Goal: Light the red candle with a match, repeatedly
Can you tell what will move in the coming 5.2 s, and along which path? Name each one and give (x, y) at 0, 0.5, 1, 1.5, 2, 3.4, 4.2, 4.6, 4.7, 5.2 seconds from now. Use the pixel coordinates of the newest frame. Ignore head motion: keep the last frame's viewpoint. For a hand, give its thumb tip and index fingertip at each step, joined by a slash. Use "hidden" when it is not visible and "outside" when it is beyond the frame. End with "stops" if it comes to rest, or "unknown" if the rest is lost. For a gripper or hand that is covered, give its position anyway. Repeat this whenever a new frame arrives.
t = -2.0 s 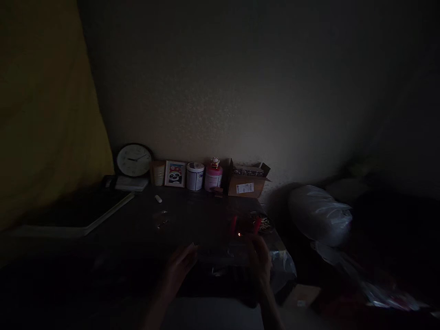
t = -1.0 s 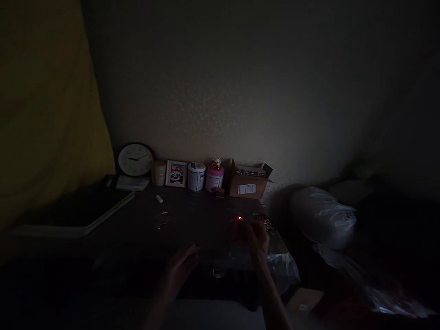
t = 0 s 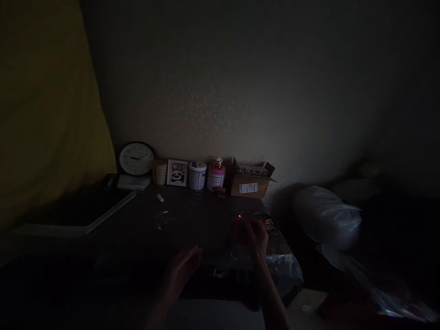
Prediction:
wooden match: (243, 218) (242, 218) (242, 218) (242, 217) (270, 232) (275, 224) hidden hidden hidden hidden
small matchbox: (197, 256) (197, 255) (197, 254) (197, 254) (196, 256) (203, 258) (214, 270) stops
left hand: (192, 252)/(195, 246) (192, 251)/(195, 246) (192, 251)/(195, 246) (192, 252)/(196, 246) (194, 252)/(197, 245) (198, 257)/(200, 255) (212, 272)/(209, 268) (213, 271)/(212, 270) (212, 272)/(211, 270) (210, 277)/(209, 269)
right hand: (246, 221)/(246, 221) (246, 220)/(245, 222) (245, 220)/(245, 221) (247, 220)/(247, 220) (281, 235)/(278, 236) (278, 226)/(276, 224) (219, 270)/(214, 269) (212, 276)/(211, 271) (211, 276)/(210, 271) (209, 279)/(209, 272)

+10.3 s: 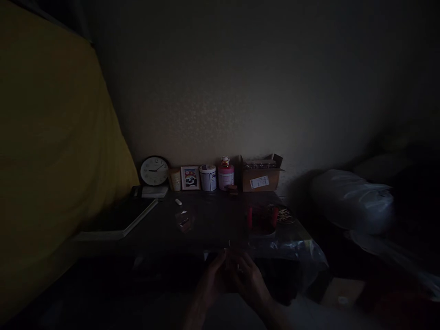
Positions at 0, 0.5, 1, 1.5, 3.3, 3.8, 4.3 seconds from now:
small matchbox: (230, 260) (231, 261) (230, 264) (227, 274) (231, 281) stops
left hand: (224, 253)/(233, 254) (228, 254)/(236, 252) (226, 255)/(234, 254) (229, 263)/(234, 265) (233, 272)/(236, 283) (232, 269)/(238, 278) (230, 265)/(235, 270)
right hand: (234, 268)/(227, 251) (235, 265)/(229, 255) (233, 269)/(228, 256) (238, 269)/(233, 265) (240, 279)/(237, 284) (240, 279)/(235, 281) (238, 281)/(235, 273)

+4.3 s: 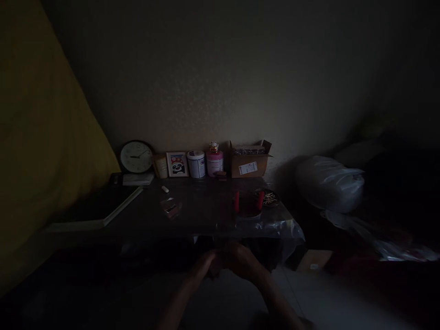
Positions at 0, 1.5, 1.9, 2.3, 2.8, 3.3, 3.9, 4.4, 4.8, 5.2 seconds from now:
small matchbox: (218, 259) (214, 251) (214, 248) (214, 248) (213, 249) (213, 250) (213, 250) (219, 241) stops
left hand: (217, 245)/(222, 249) (212, 242)/(215, 235) (209, 241)/(213, 235) (208, 241)/(212, 234) (209, 243)/(212, 236) (206, 233)/(210, 234) (207, 234)/(210, 234) (216, 240)/(217, 234) stops
right hand: (225, 259)/(222, 252) (228, 243)/(224, 240) (226, 245)/(220, 239) (213, 259)/(212, 238) (214, 259)/(213, 239) (211, 262)/(212, 240) (214, 255)/(215, 243) (224, 239)/(222, 235) (235, 231)/(234, 233) (237, 229)/(232, 230)

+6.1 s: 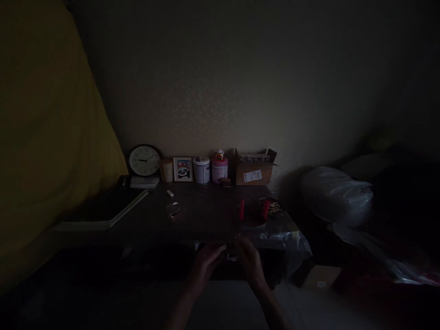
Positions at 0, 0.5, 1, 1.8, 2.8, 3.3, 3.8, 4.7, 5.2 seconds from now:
small matchbox: (223, 249) (222, 249) (222, 248) (221, 248) (228, 246) (224, 246) (195, 255) stops
wooden match: (233, 241) (231, 245) (230, 244) (229, 244) (237, 243) (250, 233) (260, 230) (254, 223) (252, 210)
left hand: (221, 248)/(225, 241) (221, 246)/(224, 239) (221, 246)/(224, 238) (221, 247)/(224, 240) (227, 243)/(229, 237) (218, 245)/(221, 241) (189, 258)/(192, 254) (192, 263)/(196, 257) (189, 270)/(192, 261)
right hand: (235, 243)/(231, 241) (233, 247)/(229, 244) (233, 248)/(230, 242) (234, 248)/(231, 246) (246, 244)/(240, 241) (256, 236)/(251, 233) (267, 233)/(262, 231) (259, 225)/(256, 225) (257, 214)/(255, 214)

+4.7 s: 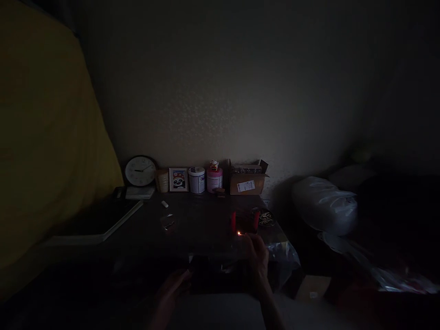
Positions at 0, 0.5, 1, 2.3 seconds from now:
wooden match: (243, 235) (241, 222) (239, 213) (236, 213)
right hand: (247, 237)/(245, 237) (245, 226)/(245, 226) (244, 216)/(243, 217) (240, 214)/(240, 215)

